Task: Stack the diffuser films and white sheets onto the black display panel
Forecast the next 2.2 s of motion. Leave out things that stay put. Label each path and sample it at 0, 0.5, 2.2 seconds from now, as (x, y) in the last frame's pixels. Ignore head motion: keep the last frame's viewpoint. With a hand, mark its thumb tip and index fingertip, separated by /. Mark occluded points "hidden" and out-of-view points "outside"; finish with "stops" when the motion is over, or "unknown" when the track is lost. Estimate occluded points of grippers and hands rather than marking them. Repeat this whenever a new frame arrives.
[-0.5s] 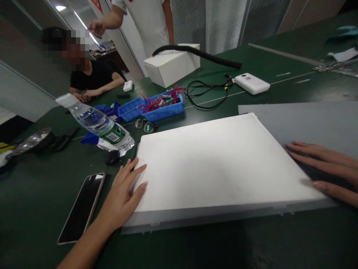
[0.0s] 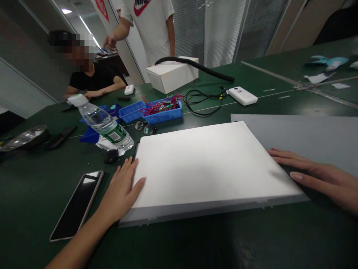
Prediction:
left hand: (143, 179)/(139, 161) (142, 181)/(139, 162) (132, 188)/(145, 174)
right hand: (289, 175)/(272, 159) (311, 164)/(280, 155) (294, 164)/(287, 154)

